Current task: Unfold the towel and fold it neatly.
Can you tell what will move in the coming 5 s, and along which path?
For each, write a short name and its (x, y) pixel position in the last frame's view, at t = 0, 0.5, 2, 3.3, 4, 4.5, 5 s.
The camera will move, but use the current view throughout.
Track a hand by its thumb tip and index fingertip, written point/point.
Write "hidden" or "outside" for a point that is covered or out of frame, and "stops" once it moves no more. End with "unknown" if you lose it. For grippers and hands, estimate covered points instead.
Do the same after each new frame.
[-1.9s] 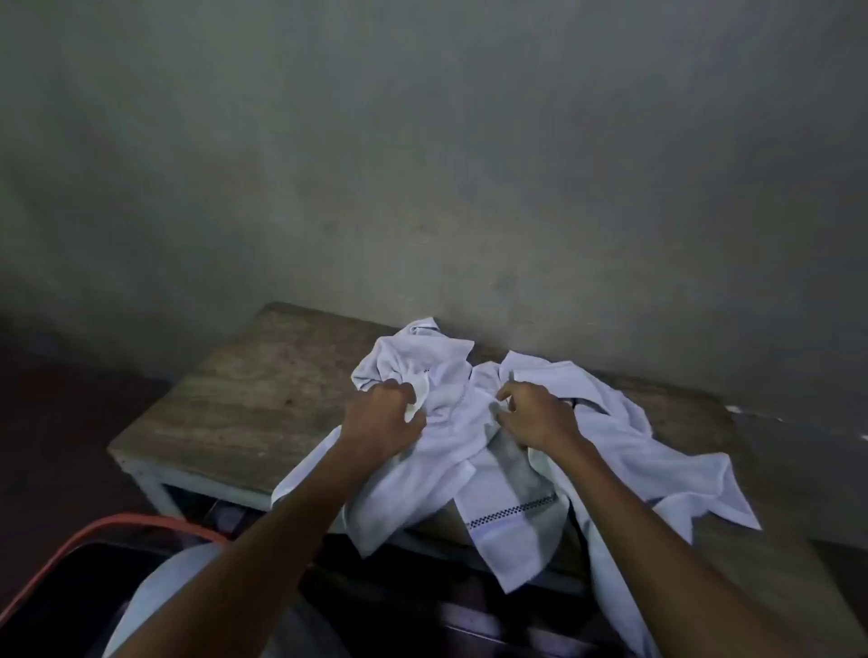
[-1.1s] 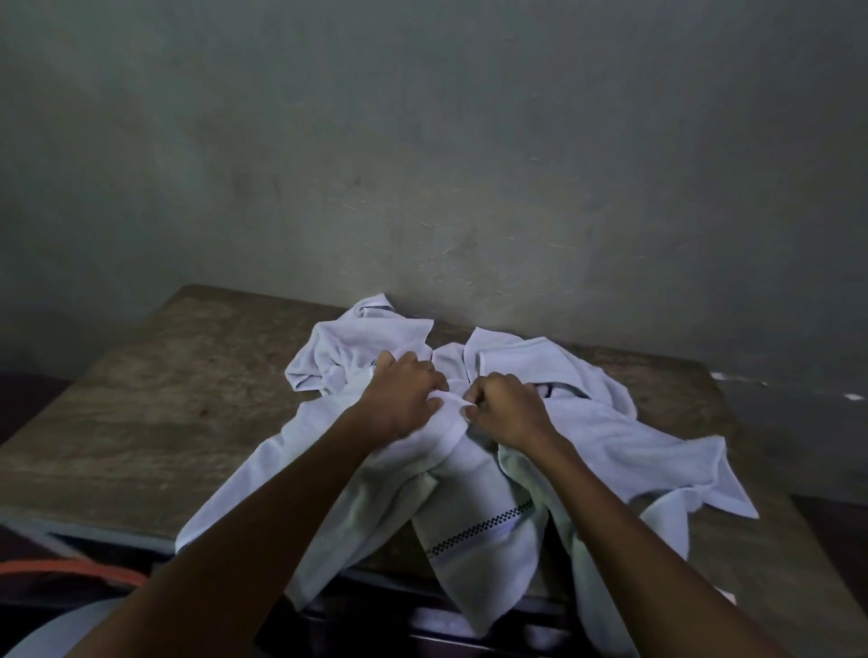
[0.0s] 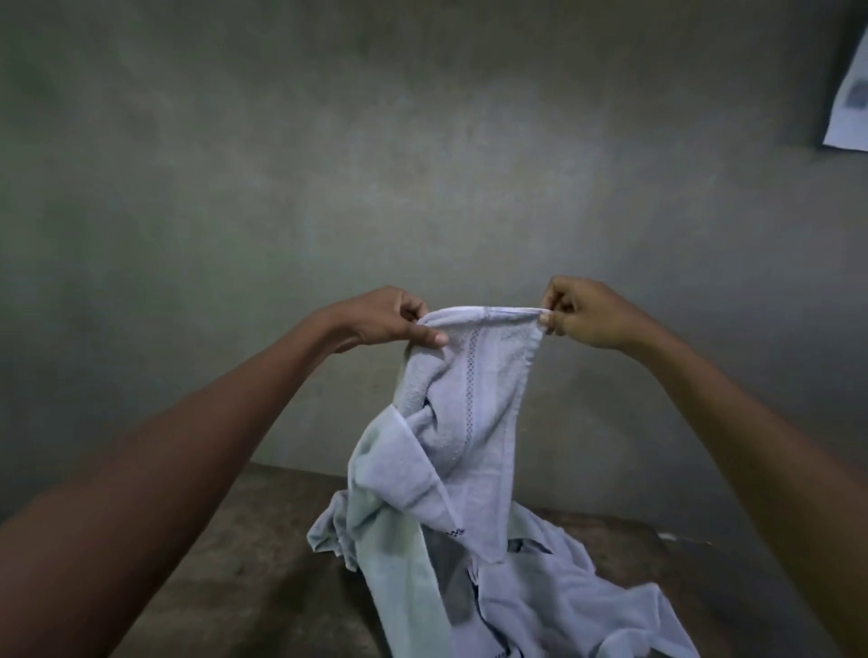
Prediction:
white towel with checkered stripe: (431, 475) (443, 497) (441, 437) (456, 481) (455, 449) (471, 413) (496, 345)
left hand: (447, 348)/(429, 341) (485, 336)/(476, 341) (452, 261)/(444, 267) (475, 298)/(475, 295) (467, 239)/(468, 246) (396, 173)/(398, 172) (383, 75)/(375, 87)
right hand: (542, 318)/(548, 318) (499, 372)/(496, 366) (574, 284)/(577, 285) (522, 340)/(524, 352) (541, 372)/(551, 388) (620, 232)/(653, 234) (668, 130)/(683, 137)

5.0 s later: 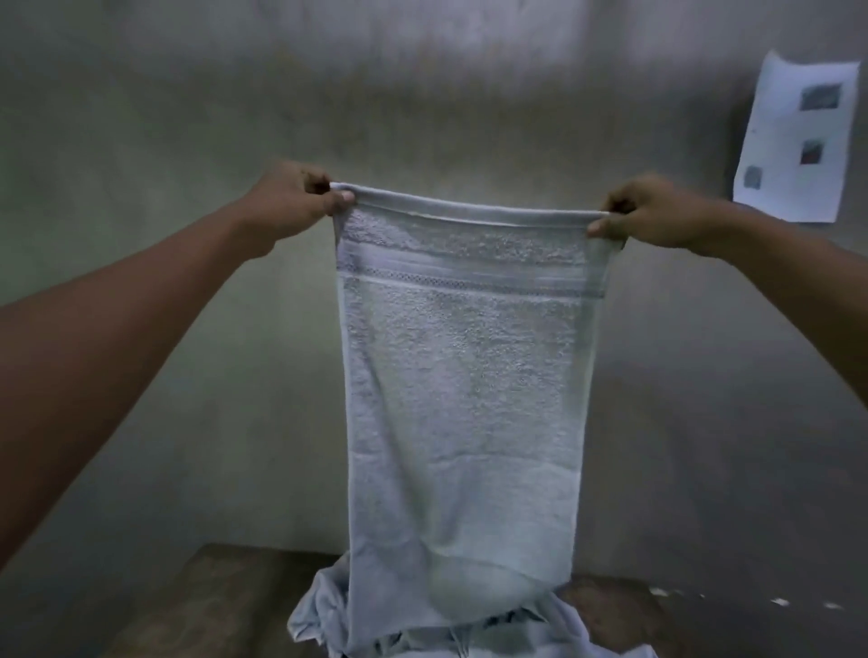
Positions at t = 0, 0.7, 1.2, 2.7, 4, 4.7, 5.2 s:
white towel with checkered stripe: (464, 414) (457, 472) (455, 481) (442, 609) (442, 617) (444, 604) (444, 603)
left hand: (354, 195)/(348, 202) (362, 282)/(358, 280) (372, 307)/(368, 300) (369, 557)/(373, 558) outside/(351, 651) (358, 644)/(364, 643) (353, 631)/(357, 628)
right hand: (587, 230)/(599, 235) (565, 299)/(567, 299) (558, 329)/(561, 325) (539, 578)/(536, 582) outside outside/(525, 657) outside/(511, 656)

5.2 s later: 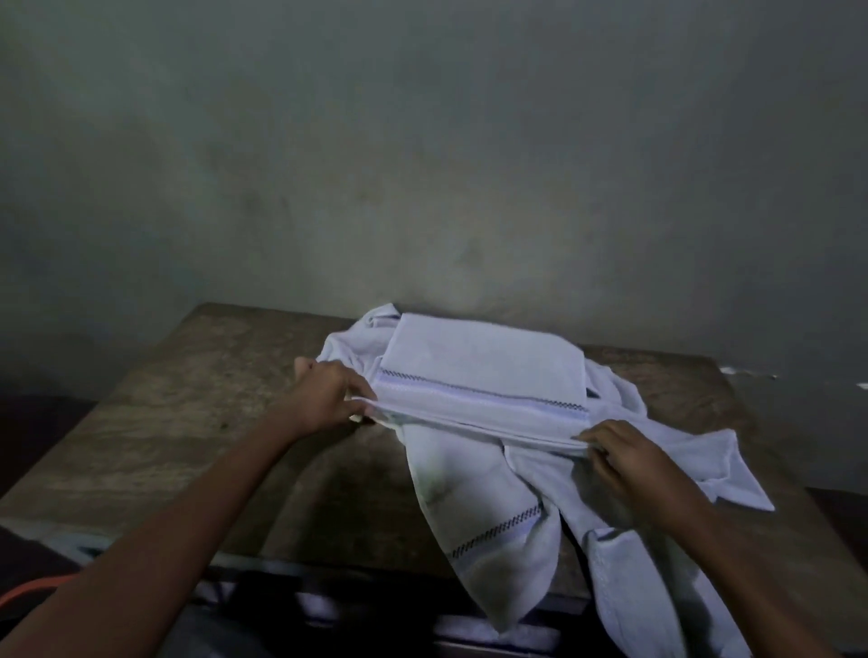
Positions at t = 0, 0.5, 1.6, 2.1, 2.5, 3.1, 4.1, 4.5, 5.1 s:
white towel with checkered stripe: (484, 380) (565, 243) (610, 173) (566, 263) (534, 387) (477, 461) (474, 520) (476, 520) (485, 496)
left hand: (372, 401)/(377, 398) outside outside (269, 27)/outside (212, 121)/(268, 166) (356, 340)/(358, 335) (339, 537)/(342, 529) (336, 553)/(341, 541) (333, 484)/(340, 469)
right hand: (588, 444)/(567, 438) outside outside outside outside (608, 342)/(608, 341) (614, 607)/(608, 593) (596, 621)/(599, 587) (637, 533)/(626, 516)

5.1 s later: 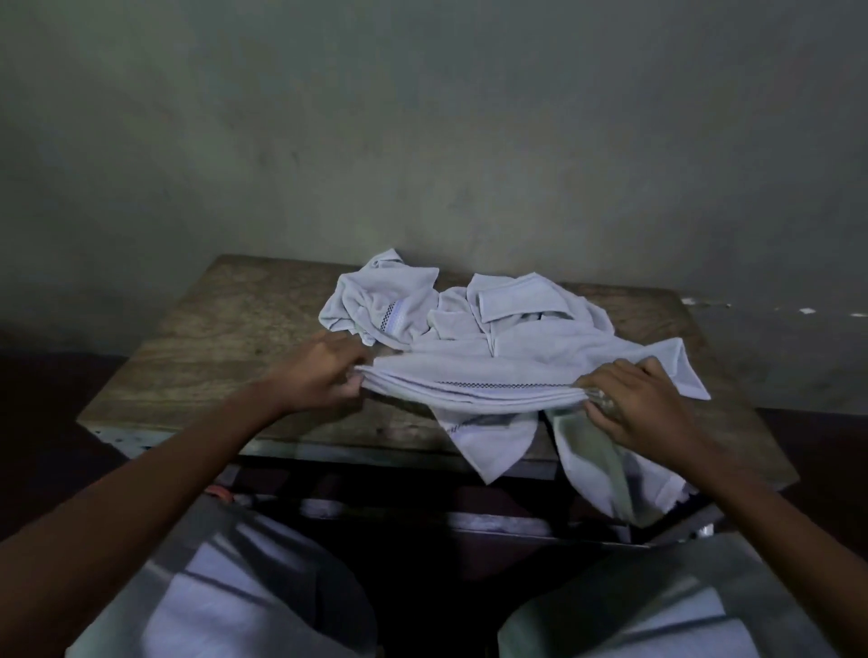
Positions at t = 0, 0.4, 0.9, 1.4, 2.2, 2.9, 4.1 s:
white towel with checkered stripe: (477, 380) (507, 244) (520, 101) (447, 342) (444, 401) stops
left hand: (360, 376)/(364, 367) (349, 164)/(359, 169) outside (311, 305)/(312, 293) (357, 356)/(352, 351) (388, 384)/(375, 358) (357, 358)/(357, 362)
right hand: (591, 398)/(584, 390) (677, 175)/(672, 182) (767, 7)/(754, 22) (584, 305)/(579, 308) (534, 347)/(533, 348) (477, 387)/(501, 368) (512, 374)/(518, 363)

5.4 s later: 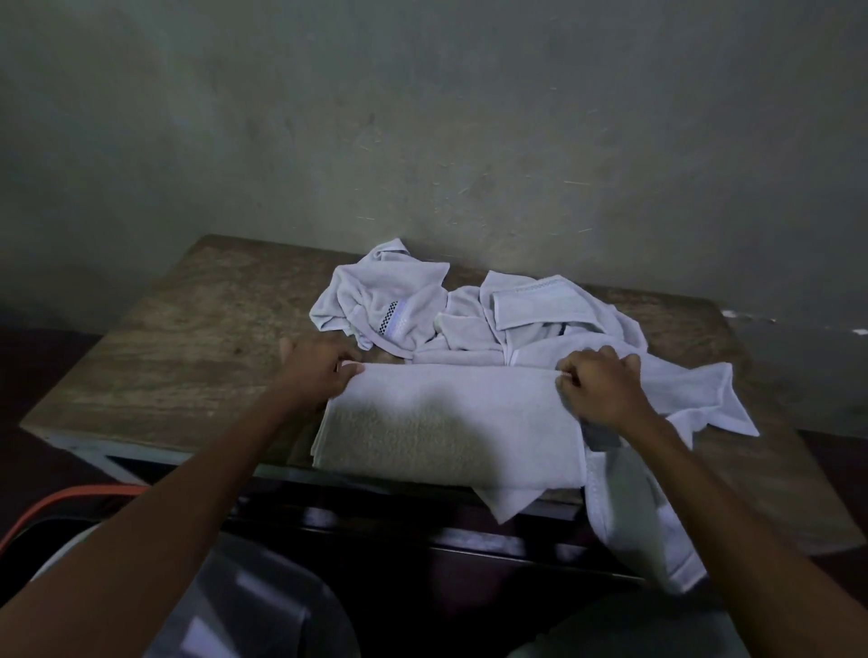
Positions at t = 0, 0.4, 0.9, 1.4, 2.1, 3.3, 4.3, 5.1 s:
white towel with checkered stripe: (450, 425) (452, 422) (447, 422) (446, 424) (396, 399) (401, 427) (423, 416) (515, 418)
left hand: (359, 363)/(357, 360) (452, 426)/(440, 388) (578, 483)/(560, 453) (574, 480)/(558, 474) (379, 403)/(385, 400) (330, 432)/(322, 447) (359, 414)/(349, 413) (466, 353)/(464, 341)
right hand: (564, 370)/(563, 374) (496, 415)/(517, 396) (557, 371)/(551, 366) (558, 381)/(570, 390) (432, 332)/(416, 316) (377, 368)/(395, 370) (422, 351)/(421, 340) (562, 356)/(565, 345)

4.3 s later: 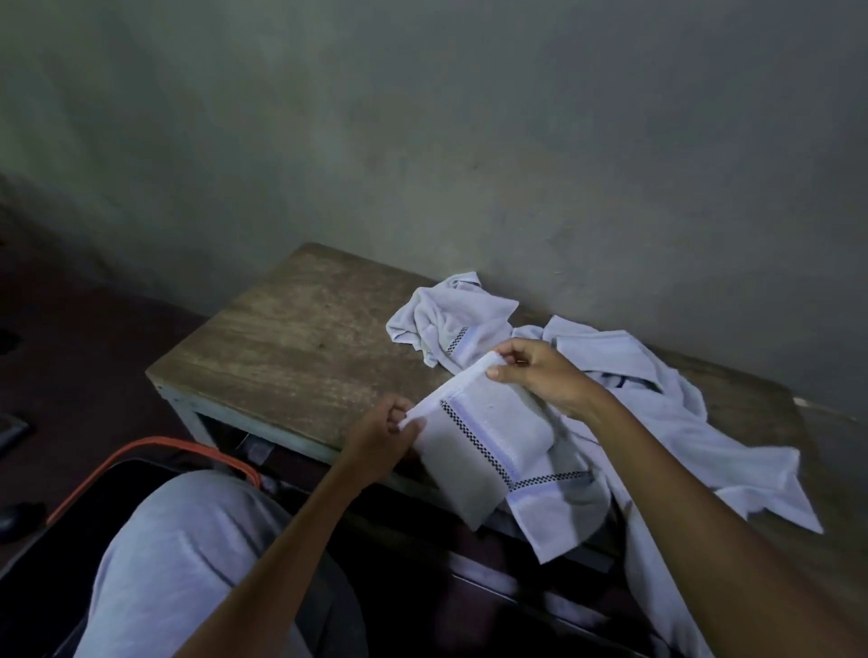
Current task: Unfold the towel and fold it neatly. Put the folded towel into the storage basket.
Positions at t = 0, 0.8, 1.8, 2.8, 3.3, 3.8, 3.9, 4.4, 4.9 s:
white towel with checkered stripe: (477, 434) (562, 456) (554, 454) (560, 453) (560, 453) (559, 407) (536, 393) (345, 384) (54, 488)
left hand: (420, 421)/(413, 417) (526, 385)/(524, 374) (534, 459)/(525, 423) (530, 430)/(501, 396) (526, 425)/(505, 400) (512, 372)/(504, 346) (485, 360)/(474, 331) (257, 360)/(244, 322) outside
right hand: (486, 375)/(487, 365) (617, 406)/(620, 396) (574, 446)/(591, 420) (602, 438)/(615, 436) (598, 438)/(617, 421) (623, 388)/(625, 362) (606, 372)/(605, 346) (423, 340)/(418, 312) (125, 407)/(119, 382)

